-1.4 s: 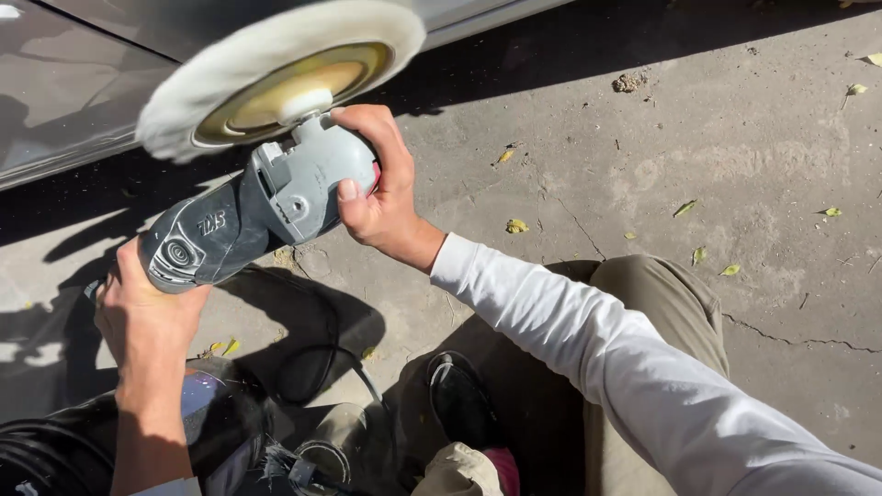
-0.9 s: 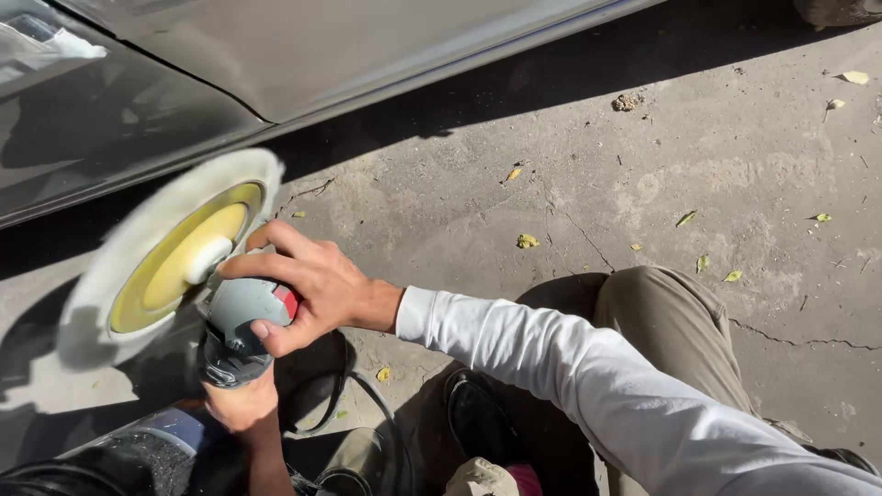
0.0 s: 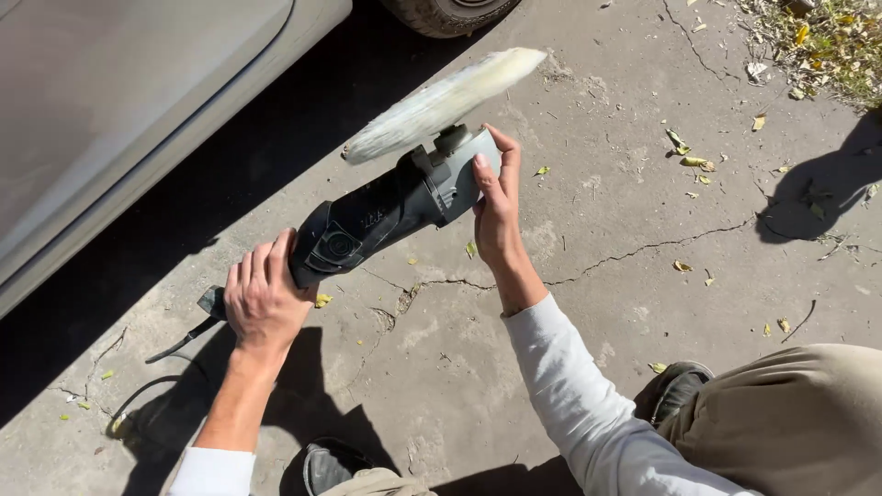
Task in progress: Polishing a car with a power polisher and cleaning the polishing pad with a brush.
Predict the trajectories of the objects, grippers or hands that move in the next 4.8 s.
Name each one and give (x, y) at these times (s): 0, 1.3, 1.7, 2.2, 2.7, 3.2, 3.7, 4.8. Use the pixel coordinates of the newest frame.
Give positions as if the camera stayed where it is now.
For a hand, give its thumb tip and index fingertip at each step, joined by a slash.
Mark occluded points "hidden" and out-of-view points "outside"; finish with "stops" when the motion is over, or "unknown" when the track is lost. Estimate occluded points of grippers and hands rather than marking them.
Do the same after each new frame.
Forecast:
power polisher with wool pad: (393, 186) (552, 169) (576, 176) (568, 174) (546, 200) stops
left hand: (306, 265)/(290, 229) (550, 217)/(518, 207) (541, 222)/(522, 211) (541, 229)/(515, 186) (592, 327)/(530, 276) outside outside unknown
right hand: (485, 148)/(485, 126) (574, 214)/(559, 197) (555, 234)/(546, 228) (550, 218)/(564, 209) (604, 299)/(590, 224) outside unknown

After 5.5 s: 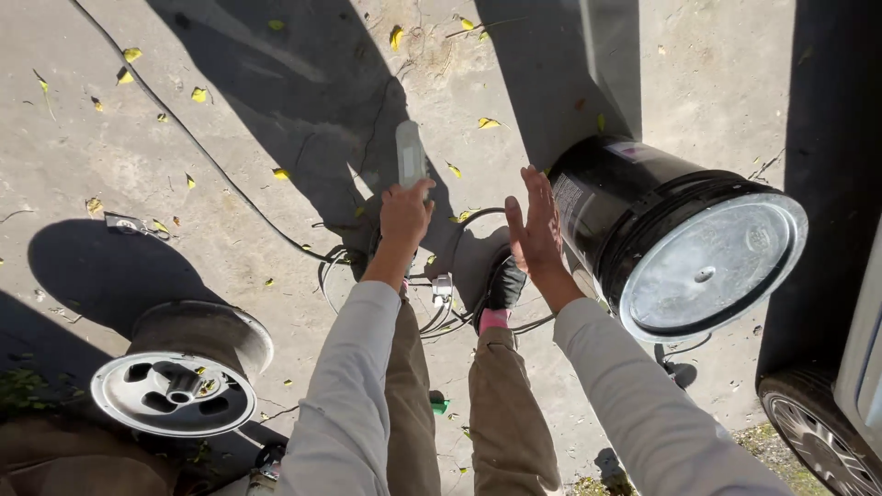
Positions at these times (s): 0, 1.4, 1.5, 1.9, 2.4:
white oblong scrub brush: (411, 163) outside outside outside outside
left hand: (428, 202)/(427, 183) outside outside outside outside
right hand: (509, 200)/(523, 170) outside outside outside outside

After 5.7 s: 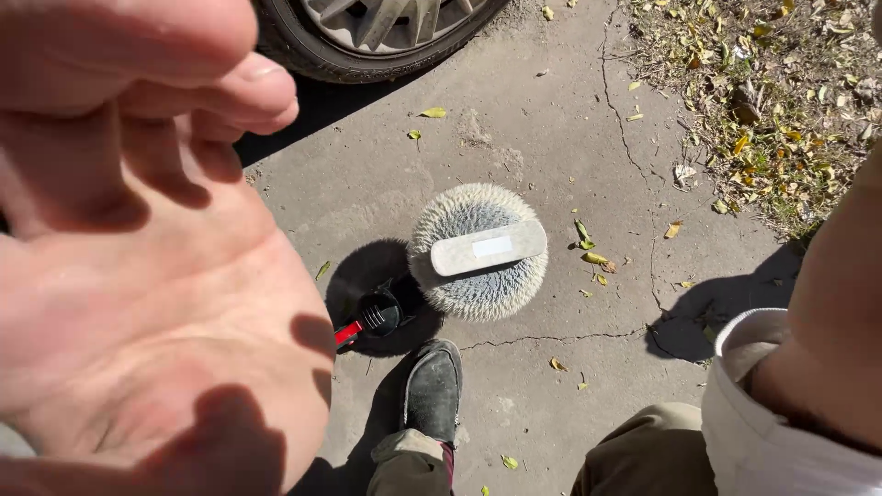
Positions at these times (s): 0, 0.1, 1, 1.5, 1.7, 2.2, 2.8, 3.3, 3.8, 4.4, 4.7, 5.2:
power polisher with wool pad: (444, 280) (444, 280) (459, 283) (467, 296) (469, 290) (465, 278) (458, 307) (455, 310) (460, 309) (468, 284) (458, 285) (463, 292)
white oblong scrub brush: (488, 248) (488, 248) (475, 220) (442, 261) (452, 236) (514, 277) (507, 247) (496, 238) (501, 237) (541, 334) (537, 321) (542, 335)
left hand: (493, 185)/(478, 139) (499, 192)/(484, 149) (485, 235)/(496, 202) (454, 276)/(482, 262) (481, 271)/(500, 262) (517, 322)/(528, 319) (513, 281)/(529, 279) (511, 279)/(535, 281) (519, 281)/(540, 288) (529, 349)/(541, 354) (530, 331)/(538, 335) (536, 347)/(549, 350)

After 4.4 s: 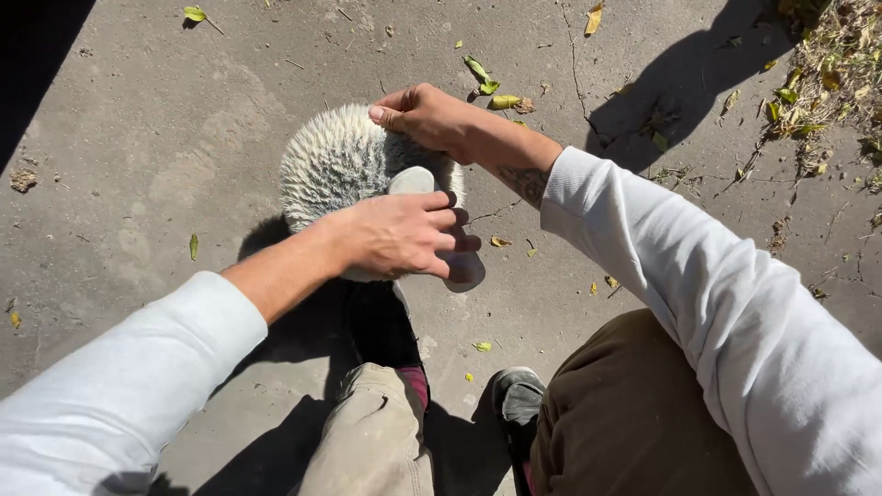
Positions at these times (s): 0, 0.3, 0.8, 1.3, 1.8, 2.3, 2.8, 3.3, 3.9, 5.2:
power polisher with wool pad: (351, 190) (340, 196) (350, 201) (370, 209) (354, 232) (350, 221) (340, 232) (348, 216) (342, 191) (376, 211)
white oblong scrub brush: (436, 227) (427, 212) (436, 228) (338, 196) (225, 209) (296, 248) (252, 231) (309, 242) (371, 241) (330, 236)
left hand: (422, 254)/(438, 254) (418, 230)/(430, 231) (428, 248)/(445, 245) (347, 234)/(378, 227) (255, 251)/(300, 218) (320, 267)/(350, 256) (290, 243)/(326, 233) (351, 260)/(385, 255) (388, 259)/(412, 256) (364, 240)/(364, 207)
right hand: (372, 121)/(363, 125) (367, 119)/(360, 123) (362, 120)/(358, 132) (370, 120)/(365, 125) (372, 153)/(386, 148) (358, 169)/(379, 177) (350, 158)/(373, 165) (367, 163)/(381, 165) (356, 167)/(380, 173) (396, 200)/(402, 200)

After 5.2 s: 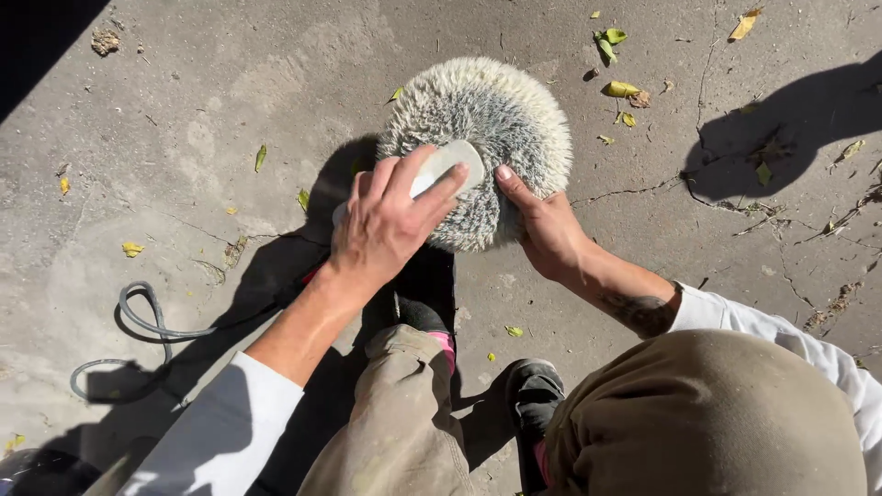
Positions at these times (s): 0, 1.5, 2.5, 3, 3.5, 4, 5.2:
power polisher with wool pad: (466, 172) (462, 154) (456, 171) (459, 166) (477, 159) (468, 165) (444, 190)
white oblong scrub brush: (416, 186) (417, 201) (409, 249) (414, 196) (450, 93) (454, 103) (406, 263)
left hand: (448, 199)/(459, 165) (444, 213)/(455, 184) (425, 257)/(464, 261) (437, 230)/(407, 170) (452, 151)/(449, 95) (450, 159)/(455, 104) (423, 271)/(418, 240)
right hand: (493, 166)/(492, 167) (507, 151)/(497, 151) (505, 155)/(498, 161) (503, 154)/(498, 174) (511, 149)/(510, 145) (504, 135)/(533, 89) (485, 121)/(493, 85)

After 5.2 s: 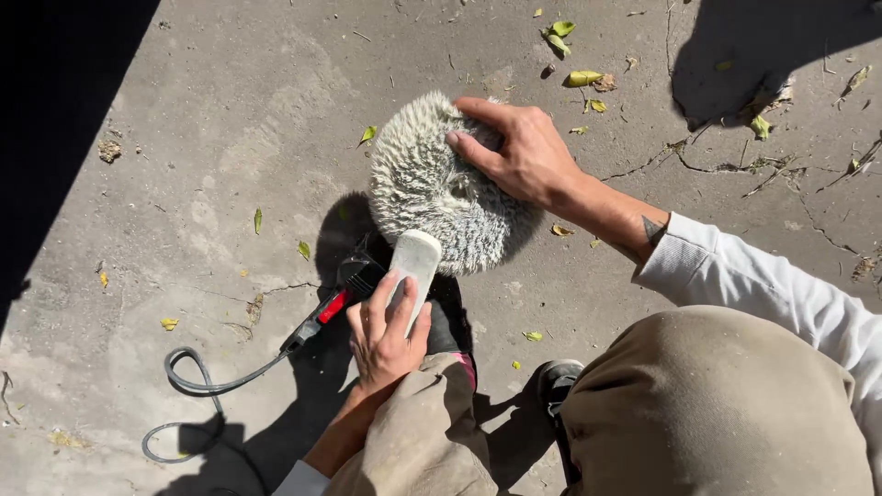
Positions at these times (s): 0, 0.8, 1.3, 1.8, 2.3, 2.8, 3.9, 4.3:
power polisher with wool pad: (430, 209) (463, 199) (464, 188) (457, 201) (468, 194) (465, 204) (446, 218) (446, 225)
white oblong scrub brush: (407, 287) (425, 104) (404, 99) (400, 129) (413, 139) (437, 191) (420, 287) (404, 265)
left hand: (426, 291)/(414, 263) (441, 166)/(436, 121) (423, 166)/(424, 121) (423, 187)/(425, 144) (429, 201)/(436, 162) (442, 234)/(462, 204) (429, 290)/(443, 272) (430, 276)/(437, 252)
right hand: (456, 135)/(459, 97) (469, 135)/(467, 102) (463, 128)/(464, 95) (464, 136)/(465, 101) (492, 100)/(477, 104) (489, 92)/(487, 126) (472, 113)/(491, 151) (484, 111)/(498, 151)

